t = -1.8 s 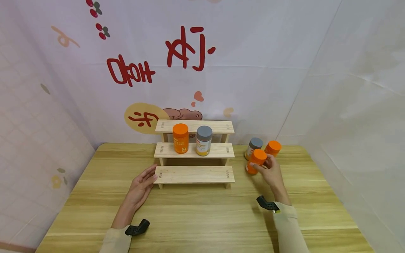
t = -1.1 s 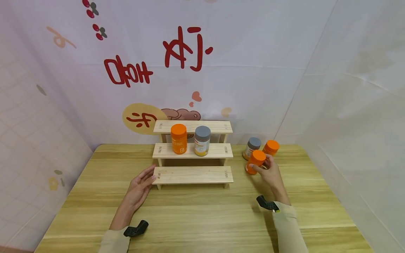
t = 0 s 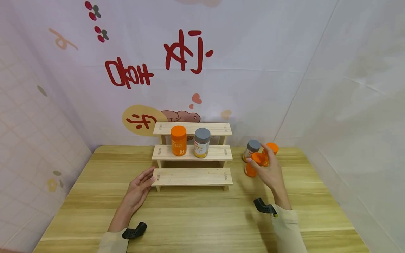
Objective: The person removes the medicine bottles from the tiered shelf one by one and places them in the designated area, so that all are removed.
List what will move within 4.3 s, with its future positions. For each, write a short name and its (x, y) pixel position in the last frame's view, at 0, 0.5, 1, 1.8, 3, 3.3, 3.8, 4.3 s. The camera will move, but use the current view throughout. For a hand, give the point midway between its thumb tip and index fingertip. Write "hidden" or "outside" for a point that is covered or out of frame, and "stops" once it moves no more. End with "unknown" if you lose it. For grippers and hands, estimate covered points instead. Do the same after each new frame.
white bottle with gray cap: (202, 143) (202, 143) (202, 143) (202, 143) (202, 142) (203, 143) (209, 146) (217, 149)
right hand: (256, 152) (244, 153) (228, 155) (214, 147) (198, 142) (199, 142) (205, 146) (213, 150)

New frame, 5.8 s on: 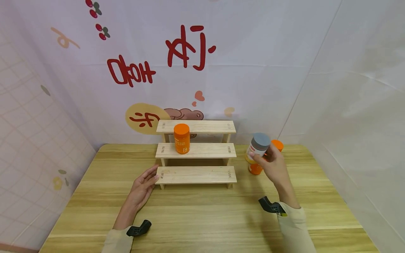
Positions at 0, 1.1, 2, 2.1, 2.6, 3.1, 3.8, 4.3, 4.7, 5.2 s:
white bottle with gray cap: (257, 148) (280, 150) (284, 159) (283, 161) (281, 166) stops
right hand: (255, 147) (278, 149) (283, 159) (282, 160) (279, 165) (280, 164) (287, 149) (276, 146) (261, 148) (244, 151)

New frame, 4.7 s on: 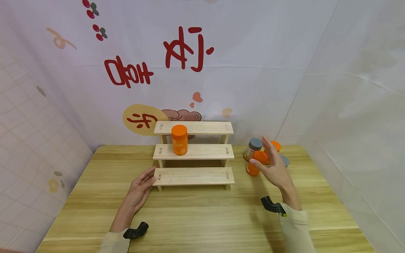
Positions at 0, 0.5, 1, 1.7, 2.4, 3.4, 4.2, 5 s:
orange medicine bottle: (180, 140) (180, 140) (180, 140) (180, 140) (180, 140) (180, 140) (186, 141) (200, 148)
right hand: (258, 149) (242, 152) (230, 154) (214, 149) (194, 142) (177, 140) (182, 140) (196, 147)

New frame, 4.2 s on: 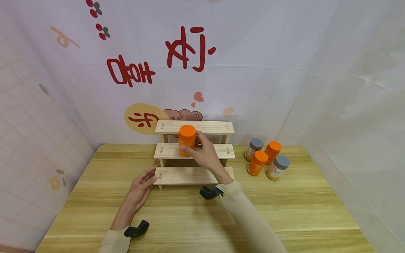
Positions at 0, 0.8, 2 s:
orange medicine bottle: (187, 141) (201, 147) (243, 157)
right hand: (183, 140) (197, 147) (241, 158)

